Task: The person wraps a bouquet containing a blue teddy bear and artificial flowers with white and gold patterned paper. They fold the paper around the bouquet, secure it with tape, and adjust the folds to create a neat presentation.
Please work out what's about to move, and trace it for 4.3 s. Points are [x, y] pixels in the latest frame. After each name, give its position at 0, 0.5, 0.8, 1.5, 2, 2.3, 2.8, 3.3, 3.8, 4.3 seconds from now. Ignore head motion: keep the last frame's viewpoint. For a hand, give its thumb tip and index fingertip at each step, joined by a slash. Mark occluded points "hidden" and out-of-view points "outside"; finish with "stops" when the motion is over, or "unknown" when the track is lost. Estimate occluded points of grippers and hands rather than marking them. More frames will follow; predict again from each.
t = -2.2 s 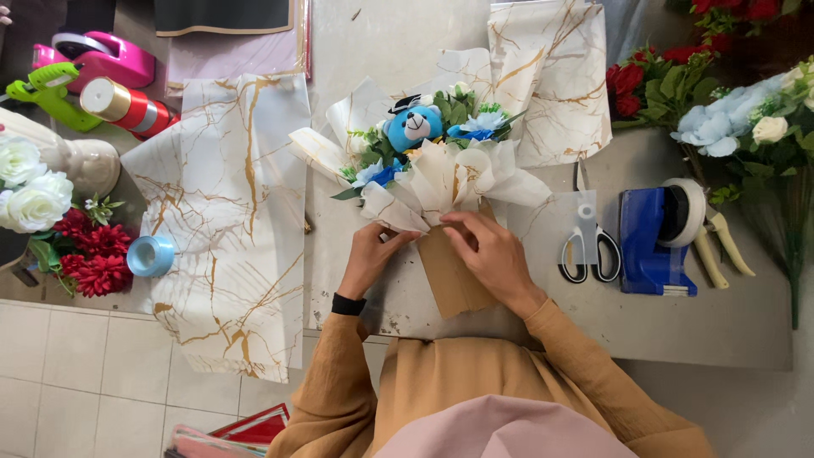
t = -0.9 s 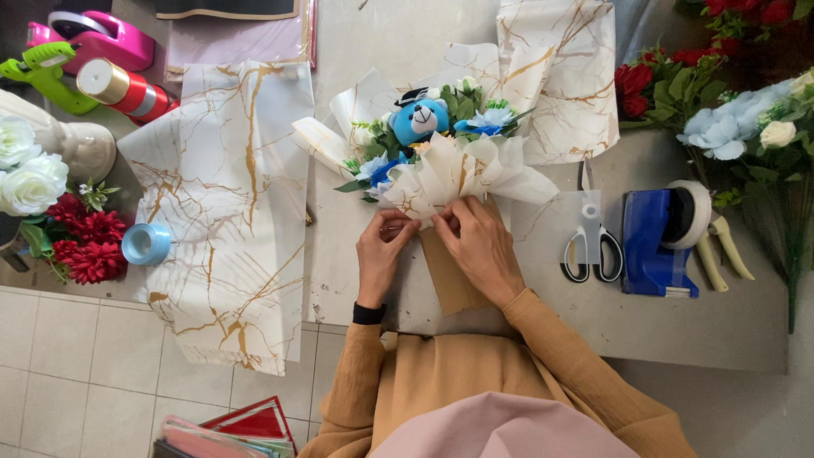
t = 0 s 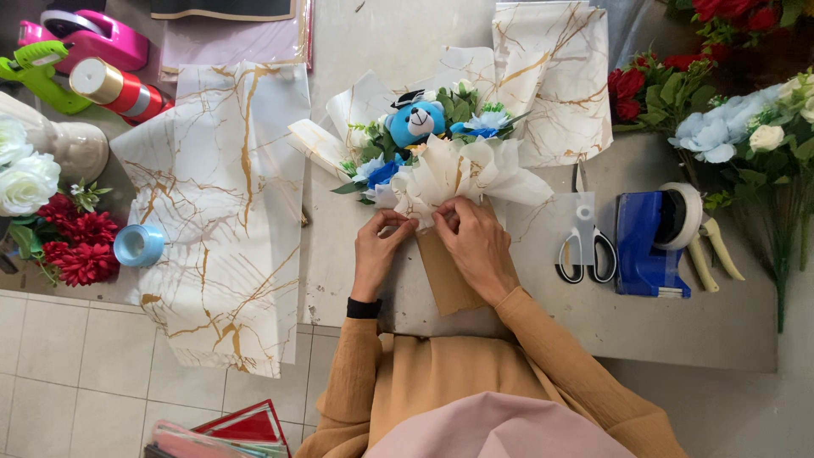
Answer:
folded white and gold paper piece: [415, 198] [417, 198] [415, 196] [415, 195] [414, 195] [398, 213] [390, 244] [387, 205] [396, 201] [413, 201]
left hand: [415, 218]/[406, 216] [412, 221]/[402, 221] [406, 220]/[404, 213] [406, 224]/[398, 219] [420, 220]/[401, 215] [411, 224]/[397, 216] [406, 234]/[400, 228] [405, 223]/[402, 211] [405, 220]/[395, 214] [411, 221]/[407, 219]
right hand: [436, 216]/[444, 214] [437, 215]/[438, 214] [432, 213]/[433, 213] [431, 215]/[432, 213] [430, 220]/[439, 209] [432, 223]/[438, 218] [424, 229]/[432, 227] [422, 222]/[428, 221] [429, 220]/[433, 221] [436, 217]/[443, 218]

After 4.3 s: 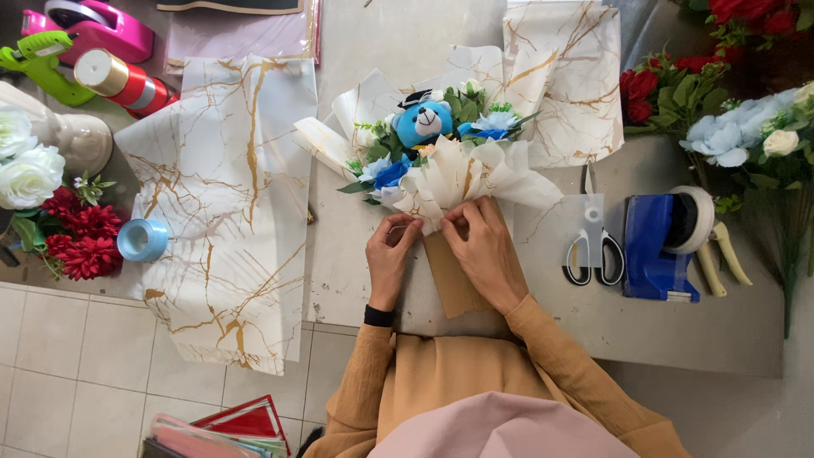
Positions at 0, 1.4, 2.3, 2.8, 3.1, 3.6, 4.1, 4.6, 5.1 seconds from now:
folded white and gold paper piece: [421, 201] [421, 195] [421, 195] [422, 196] [420, 196] [422, 194] [421, 184] [422, 191] [419, 191]
left hand: [419, 221]/[414, 218] [415, 213]/[410, 212] [416, 215]/[396, 214] [401, 237]/[397, 227] [414, 251]/[413, 226] [431, 242]/[435, 219] [436, 217]/[429, 208] [429, 222]/[431, 207] [433, 224]/[433, 208]
right hand: [445, 218]/[452, 219] [441, 214]/[449, 216] [440, 216]/[452, 219] [442, 214]/[453, 222] [440, 216]/[452, 223] [443, 219]/[453, 220] [445, 218]/[447, 210] [698, 296]/[704, 287] [684, 285]/[682, 291]

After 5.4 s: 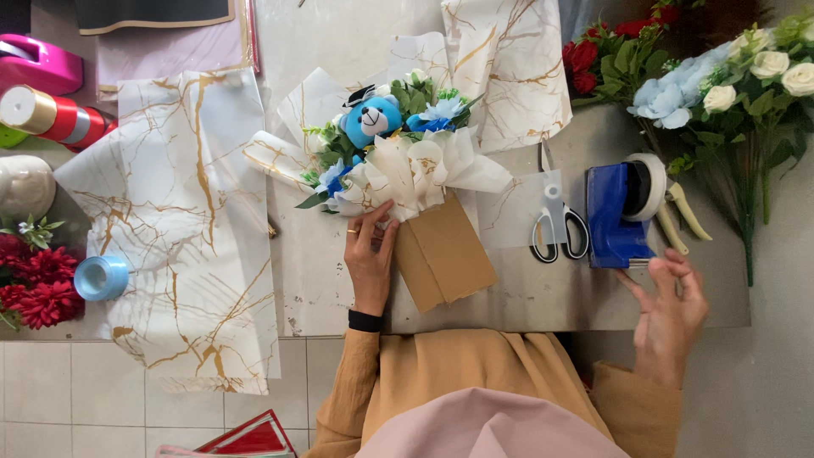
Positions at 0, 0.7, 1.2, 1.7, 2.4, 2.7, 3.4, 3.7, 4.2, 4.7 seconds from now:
folded white and gold paper piece: [370, 191] [354, 191] [329, 204] [321, 197] [345, 204] [357, 201] [384, 191] stops
small white and gold paper sheet: [521, 210] [521, 210] [521, 210] [521, 210] [521, 210] [521, 210] [521, 210] [521, 210] [524, 205] [551, 249]
strip of clear tape: [654, 246] [588, 248] [392, 211] [386, 207] [394, 216] hidden hidden hidden hidden hidden
left hand: [393, 223]/[388, 204] [392, 223]/[387, 204] [374, 233]/[382, 204] [383, 222]/[384, 205] [392, 213]/[360, 221] [392, 214]/[358, 220] [395, 227]/[376, 234] [418, 235]/[416, 225] [417, 230]/[422, 209] [501, 269]/[499, 233]
right hand: [657, 262]/[658, 276] [581, 287]/[577, 277] [413, 229]/[398, 211] [407, 210]/[386, 189] [406, 225]/[407, 221] [425, 249]/[396, 222] [439, 234]/[413, 207] [534, 220]/[539, 204] [551, 205]/[574, 169] [597, 259]/[582, 244]

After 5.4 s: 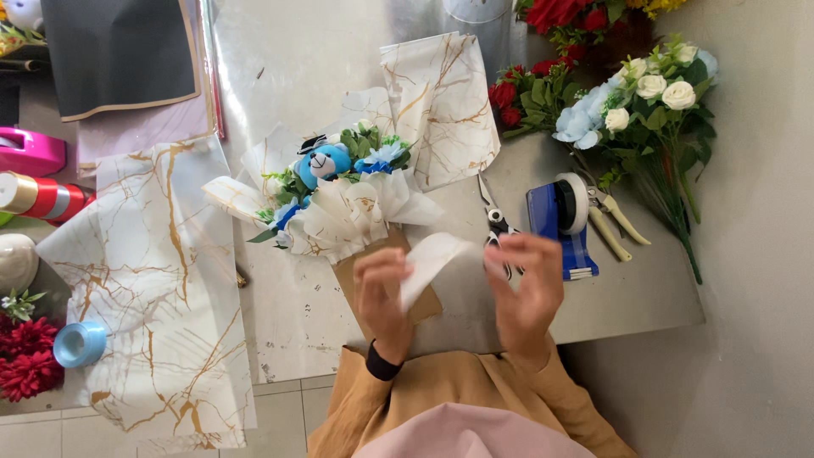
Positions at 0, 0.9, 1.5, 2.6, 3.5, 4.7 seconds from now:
small white and gold paper sheet: [435, 263] [440, 351] [432, 292] [433, 289] [436, 286] [445, 283]
left hand: [420, 270]/[409, 269] [440, 350]/[426, 341] [422, 310]/[408, 310] [423, 306]/[409, 294] [436, 319]/[419, 289] [428, 313]/[430, 307]
right hand: [486, 255]/[490, 253] [449, 346]/[445, 338] [438, 314]/[438, 309] [434, 300]/[437, 293] [439, 296]/[448, 308] [437, 294]/[434, 284]

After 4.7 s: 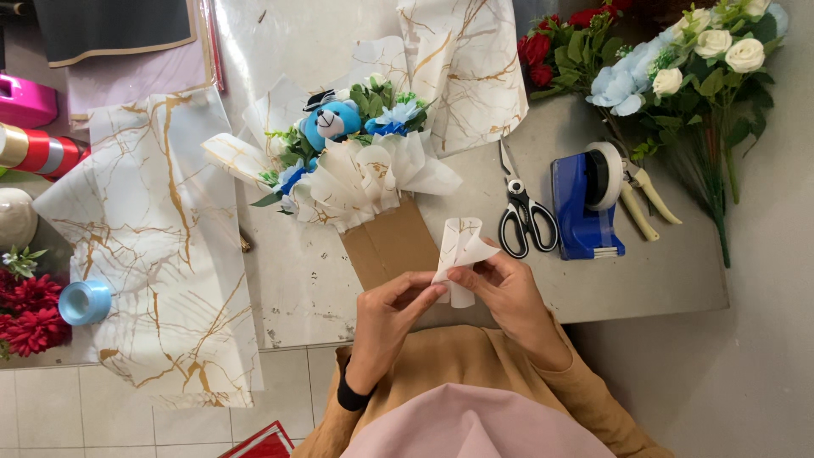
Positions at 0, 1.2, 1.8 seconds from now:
small white and gold paper sheet: [460, 258] [449, 248] [433, 245]
left hand: [443, 291]/[445, 284] [439, 282]/[436, 277] [446, 268]/[437, 266]
right hand: [452, 270]/[449, 259] [449, 277]/[456, 285] [621, 244]/[633, 241]

